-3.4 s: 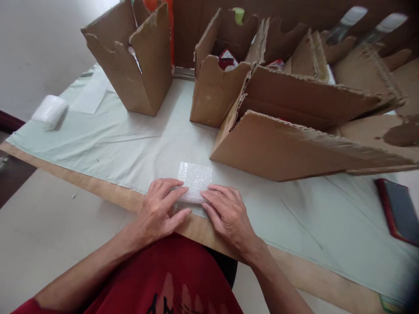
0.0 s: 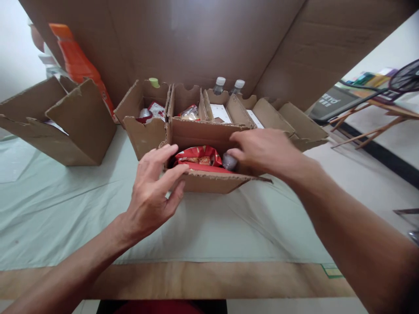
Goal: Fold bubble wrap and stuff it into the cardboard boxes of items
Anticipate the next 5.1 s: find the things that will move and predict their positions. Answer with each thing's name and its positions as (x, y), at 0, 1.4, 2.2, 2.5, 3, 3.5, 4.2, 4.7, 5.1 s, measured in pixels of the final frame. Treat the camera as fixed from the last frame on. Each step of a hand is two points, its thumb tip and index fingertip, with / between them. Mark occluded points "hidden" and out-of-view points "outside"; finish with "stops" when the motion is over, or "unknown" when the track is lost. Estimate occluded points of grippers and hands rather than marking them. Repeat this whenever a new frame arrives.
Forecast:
small bubble wrap piece: hidden hidden (152, 194) (142, 194) (117, 189) hidden hidden hidden hidden
cardboard box with red snack bags: (206, 161) (195, 96) (118, 184) (114, 175) (100, 166) (100, 131) (102, 119) stops
cardboard box with white and purple packs: (62, 124) (62, 124) (62, 124) (62, 124) (62, 124) (62, 124) (62, 124) (62, 124) (52, 122)
left hand: (176, 180)/(189, 168) (124, 154)/(78, 85) (73, 196)/(61, 175) (101, 214)/(87, 185) (94, 214)/(95, 194) (99, 165)/(93, 180) (132, 177)/(136, 168) (74, 230)/(80, 213) (47, 230)/(57, 222)

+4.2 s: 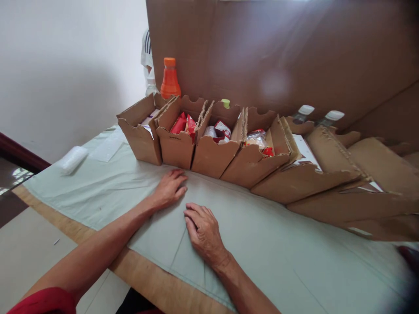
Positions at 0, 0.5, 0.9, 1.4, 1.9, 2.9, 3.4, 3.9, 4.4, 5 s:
cardboard box with white and purple packs: (144, 128) (144, 128) (138, 128) (105, 177) (204, 231) (273, 206) stops
long bubble wrap sheet: (109, 146) (109, 146) (109, 146) (109, 146) (109, 146) (111, 143) (137, 181) outside (227, 257) (220, 255)
left hand: (184, 188)/(188, 180) (133, 220)/(139, 206) (119, 213)/(125, 208) (100, 206)/(86, 190) (150, 241)/(152, 213) (121, 162)/(120, 159) (134, 207)/(139, 205) outside (192, 229)/(197, 216) (198, 261)/(207, 238)
right hand: (188, 217)/(181, 214) (174, 191)/(167, 180) (143, 135)/(144, 129) (153, 197)/(147, 202) unknown

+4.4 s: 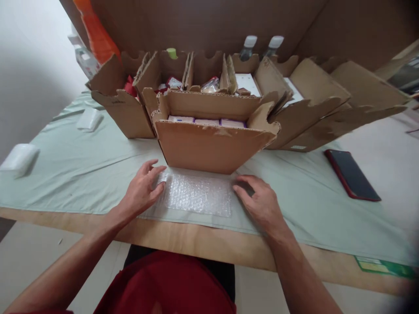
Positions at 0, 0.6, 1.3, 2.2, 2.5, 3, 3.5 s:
left hand: (162, 182)/(167, 171) (176, 205)/(181, 186) (162, 212)/(169, 196) (152, 194)/(158, 196) (161, 206)/(167, 186) (177, 215)/(181, 193) (169, 198)/(171, 179)
right hand: (237, 185)/(234, 180) (207, 204)/(205, 187) (232, 210)/(228, 197) (237, 206)/(228, 208) (232, 213)/(223, 197) (210, 210)/(204, 194) (217, 190)/(219, 189)

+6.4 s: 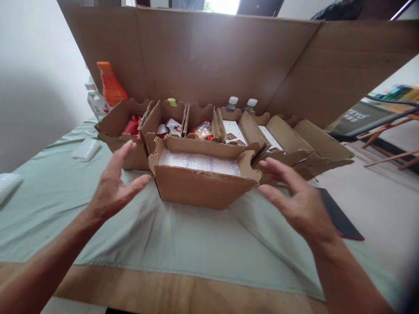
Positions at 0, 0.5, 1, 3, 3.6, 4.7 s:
cardboard box with white and purple packs: (202, 174) (202, 199) hidden (62, 154) (85, 134) (74, 144)
long bubble wrap sheet: (199, 163) (196, 191) (285, 187) (54, 142) (87, 121) (78, 129)
left hand: (152, 172)/(139, 138) (164, 219)/(153, 188) (202, 230)/(171, 141) (91, 172)/(18, 163) (118, 170)/(100, 159) (123, 207)/(120, 196)
right hand: (256, 181)/(260, 158) (225, 218)/(227, 200) unknown

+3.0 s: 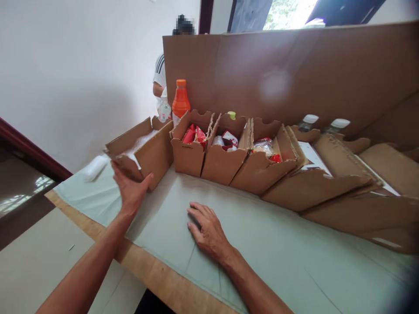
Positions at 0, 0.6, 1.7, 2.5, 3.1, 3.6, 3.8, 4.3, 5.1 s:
cardboard box with white and purple packs: (144, 154) (159, 141) (154, 142) stops
long bubble wrap sheet: (141, 144) (163, 130) (159, 132) stops
left hand: (155, 171)/(115, 155) (173, 174)/(160, 161) (173, 210)/(170, 198) (172, 210)/(170, 201) (173, 210)/(171, 201) (173, 210)/(171, 201) (173, 210)/(171, 201) stops
right hand: (191, 223)/(185, 212) (191, 222)/(185, 217) (228, 281)/(219, 265) (246, 281)/(237, 267) (249, 281)/(239, 268) (250, 281)/(240, 269) (250, 281)/(240, 269) (251, 283)/(241, 271) (249, 291)/(240, 276)

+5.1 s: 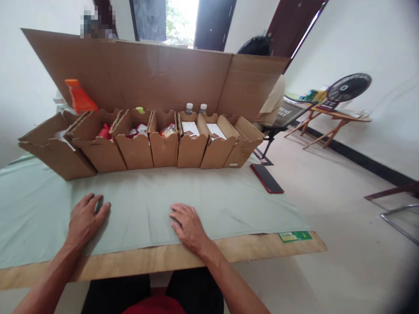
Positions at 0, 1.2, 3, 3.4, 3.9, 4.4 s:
small bubble wrap piece: hidden hidden (173, 208) (161, 196) (164, 220) (164, 221)
small bubble wrap piece: hidden hidden hidden (191, 156) (173, 191) (173, 189)
left hand: (110, 199)/(107, 196) (173, 186)/(174, 183) (169, 206)/(168, 206) (161, 192)/(160, 183) (167, 203)/(174, 195) (165, 199)/(171, 195)
right hand: (175, 218)/(168, 213) (235, 141)/(239, 141) unknown

